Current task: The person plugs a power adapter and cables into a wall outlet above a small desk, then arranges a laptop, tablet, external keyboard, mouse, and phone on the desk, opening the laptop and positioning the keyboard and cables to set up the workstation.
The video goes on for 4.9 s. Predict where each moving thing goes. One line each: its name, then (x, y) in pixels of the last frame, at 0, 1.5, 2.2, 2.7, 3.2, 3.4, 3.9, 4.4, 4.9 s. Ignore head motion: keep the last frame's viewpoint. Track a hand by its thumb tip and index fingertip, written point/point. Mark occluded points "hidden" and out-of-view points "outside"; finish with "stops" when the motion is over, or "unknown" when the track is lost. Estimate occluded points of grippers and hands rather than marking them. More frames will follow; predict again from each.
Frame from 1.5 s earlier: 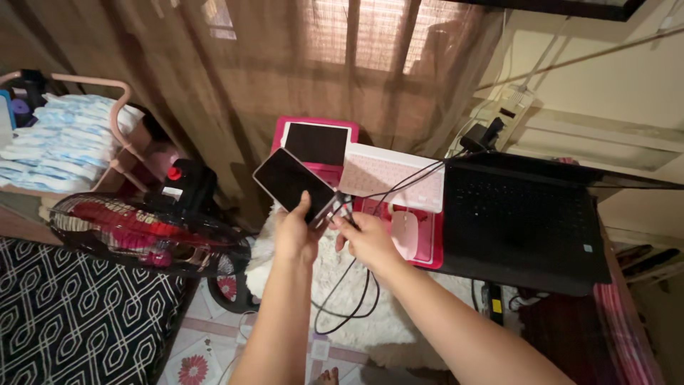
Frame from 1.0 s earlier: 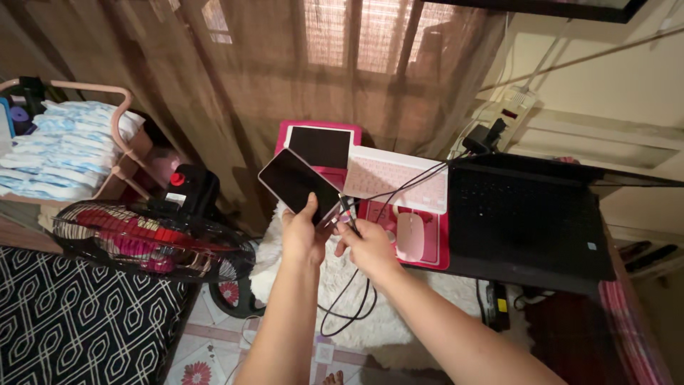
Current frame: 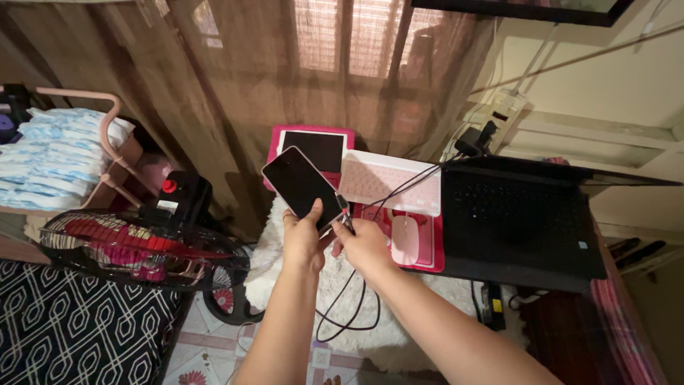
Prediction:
smartphone with pink wallpaper: (305, 188) (334, 245) (324, 245) stops
smartphone with dark wallpaper: hidden hidden hidden hidden (326, 233) (309, 220) (316, 178) (314, 177) (325, 175)
black charging cables: (361, 289) (389, 271) (377, 233) (361, 241) (361, 273) (358, 278) (349, 282) (349, 284) (351, 287)
left hand: (317, 201)/(307, 205) (337, 256)/(328, 251) (371, 224)/(358, 209) (358, 203)/(347, 199) (329, 227)/(323, 217) (306, 213)/(302, 211) (302, 167)/(307, 161) (302, 162)/(306, 158) (316, 160)/(315, 159)
right hand: (337, 225)/(336, 242) (388, 294)/(384, 312) (355, 235)/(350, 244) (364, 215)/(358, 224) (374, 218)/(363, 227) (364, 233)/(352, 242) (348, 226)/(338, 236) (342, 231)/(330, 242) (343, 229)/(332, 244)

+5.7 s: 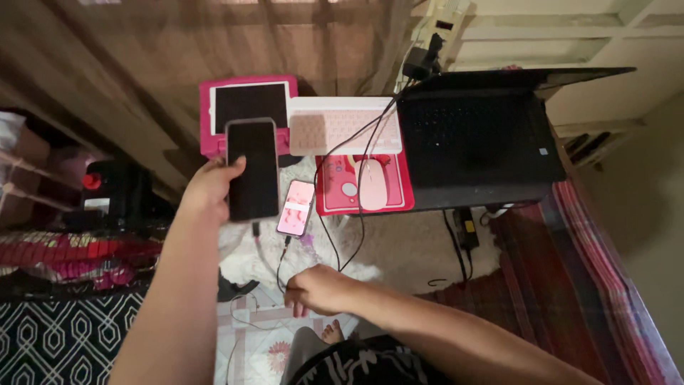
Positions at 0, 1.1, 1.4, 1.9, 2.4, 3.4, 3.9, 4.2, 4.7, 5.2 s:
smartphone with dark wallpaper: (252, 170) (276, 215) stops
black charging cables: (336, 257) (331, 230) stops
tablet in pink case: (249, 107) (249, 107) (249, 107) (235, 58) (238, 81) (217, 27) (246, 56) (250, 54) stops
pink wireless keyboard: (344, 126) (336, 128) (337, 125) (339, 126) (333, 136) (332, 141) (333, 148) (329, 139) (329, 138) (338, 134)
left hand: (246, 157)/(248, 152) (281, 193)/(269, 185) (197, 158)/(181, 160) (214, 107)/(206, 131) (193, 120)/(189, 137) (161, 71)/(163, 66) (208, 68)/(207, 71) (218, 61)/(198, 57) (224, 93)/(186, 82) (298, 149)/(294, 141)
right hand: (289, 297)/(293, 307) (379, 155)/(362, 137) (374, 148)/(367, 144) (376, 147)/(365, 143) (373, 164)/(363, 148) (374, 174)/(365, 150) (379, 164)/(371, 155) (377, 172)/(367, 147) (374, 171)/(366, 147) (369, 164)/(366, 144)

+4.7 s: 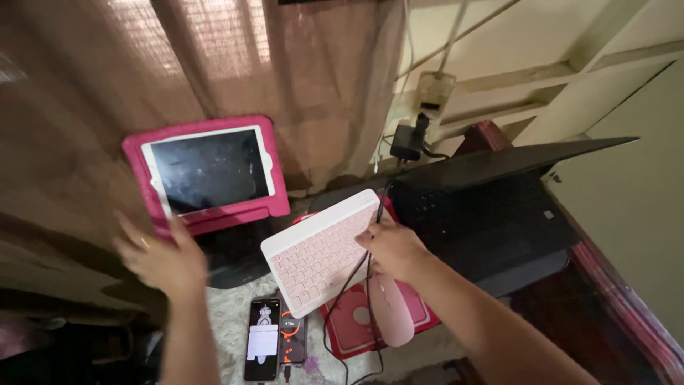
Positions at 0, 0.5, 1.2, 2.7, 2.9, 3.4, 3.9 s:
pink wireless keyboard: (324, 252) (332, 244) (335, 244) (340, 239) stops
black laptop: (483, 217) (483, 217) (483, 217) (490, 190) (491, 190) (470, 190) (487, 192)
left hand: (179, 219)/(125, 218) (280, 255)/(272, 243) (336, 234)/(326, 197) (412, 144)/(383, 164) (411, 142)/(383, 164) (423, 180)/(389, 177) (478, 279)/(460, 242)
right hand: (377, 268)/(360, 240) (371, 264)/(362, 240) (446, 240)/(437, 230) (572, 99)/(558, 99) (570, 97)/(555, 102) (556, 98)/(543, 115) (561, 92)/(553, 102)

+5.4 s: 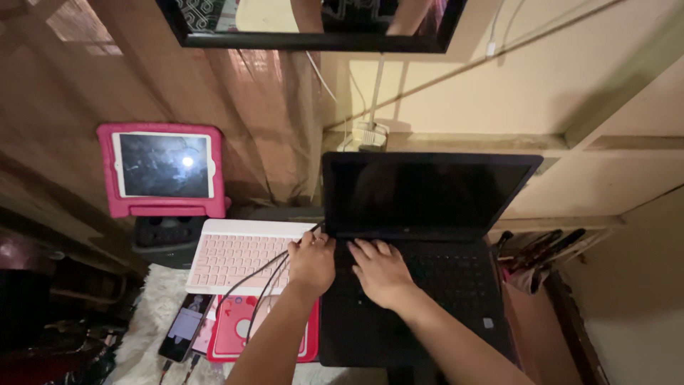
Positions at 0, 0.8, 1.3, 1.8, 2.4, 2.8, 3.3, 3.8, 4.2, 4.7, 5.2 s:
left hand: (325, 258)/(330, 244) (322, 258)/(328, 243) (312, 265)/(326, 243) (315, 261)/(326, 244) (325, 274)/(336, 251) (319, 273)/(329, 253) (316, 273)/(327, 248) (310, 258)/(312, 241) (316, 255)/(316, 242) (318, 256)/(322, 244) (300, 273)/(314, 255)
right hand: (356, 269)/(352, 244) (361, 272)/(342, 246) (363, 269)/(343, 248) (359, 264)/(342, 249) (356, 266)/(346, 244) (350, 266)/(344, 249) (343, 262)/(338, 250) (354, 252)/(339, 242) (352, 252)/(338, 242) (363, 258)/(343, 241) (368, 272)/(351, 246)

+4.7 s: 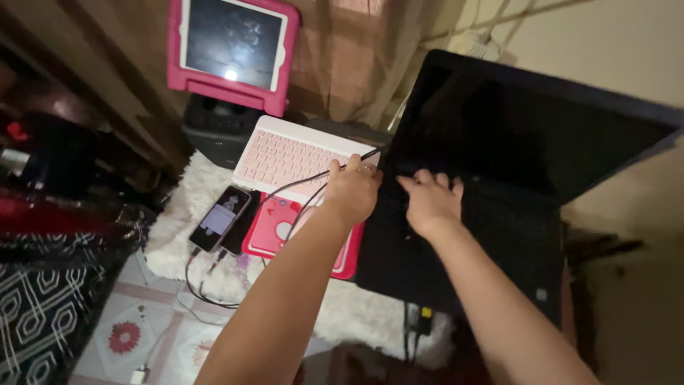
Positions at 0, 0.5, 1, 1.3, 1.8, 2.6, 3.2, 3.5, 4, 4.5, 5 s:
left hand: (371, 186)/(377, 176) (352, 196)/(369, 183) (373, 197)/(384, 184) (381, 199)/(389, 187) (373, 196)/(381, 188) (368, 192)/(372, 179) (368, 187)/(372, 176) (372, 188)/(373, 183) (377, 188)/(378, 182) stops
right hand: (419, 200)/(400, 178) (419, 217)/(406, 186) (415, 214)/(404, 188) (411, 215)/(401, 187) (406, 210)/(398, 187) (402, 197)/(390, 182) (406, 209)/(392, 181) (408, 212)/(393, 185) stops

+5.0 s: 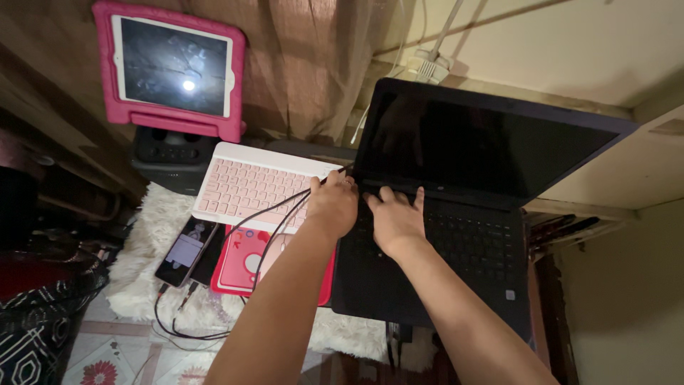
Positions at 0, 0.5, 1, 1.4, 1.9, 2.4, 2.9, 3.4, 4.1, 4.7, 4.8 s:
pink wireless keyboard: (267, 188) (267, 188) (267, 188) (267, 188) (267, 188) (267, 188) (272, 192) (282, 196) (276, 216) (269, 215) (270, 220)
pink computer mouse: (275, 252) (275, 252) (275, 252) (275, 252) (275, 252) (275, 252) (275, 252) (286, 258) (308, 257) (306, 240) (307, 233)
left hand: (349, 200)/(349, 195) (350, 200)/(350, 193) (350, 200)/(350, 195) (347, 201)/(347, 195) (341, 198)/(340, 189) (340, 196)/(338, 186) (268, 211)/(255, 188) (218, 189)/(218, 180) (227, 219)/(230, 212) (209, 207)/(218, 206) (214, 216)/(217, 213)
right hand: (384, 223)/(367, 195) (384, 229)/(368, 194) (385, 224)/(366, 194) (381, 227)/(367, 197) (372, 215)/(359, 195) (370, 211)/(359, 194) (351, 226)/(350, 198) (257, 279)/(297, 229) (291, 277)/(329, 235) (294, 262)/(332, 217) (296, 254)/(333, 210)

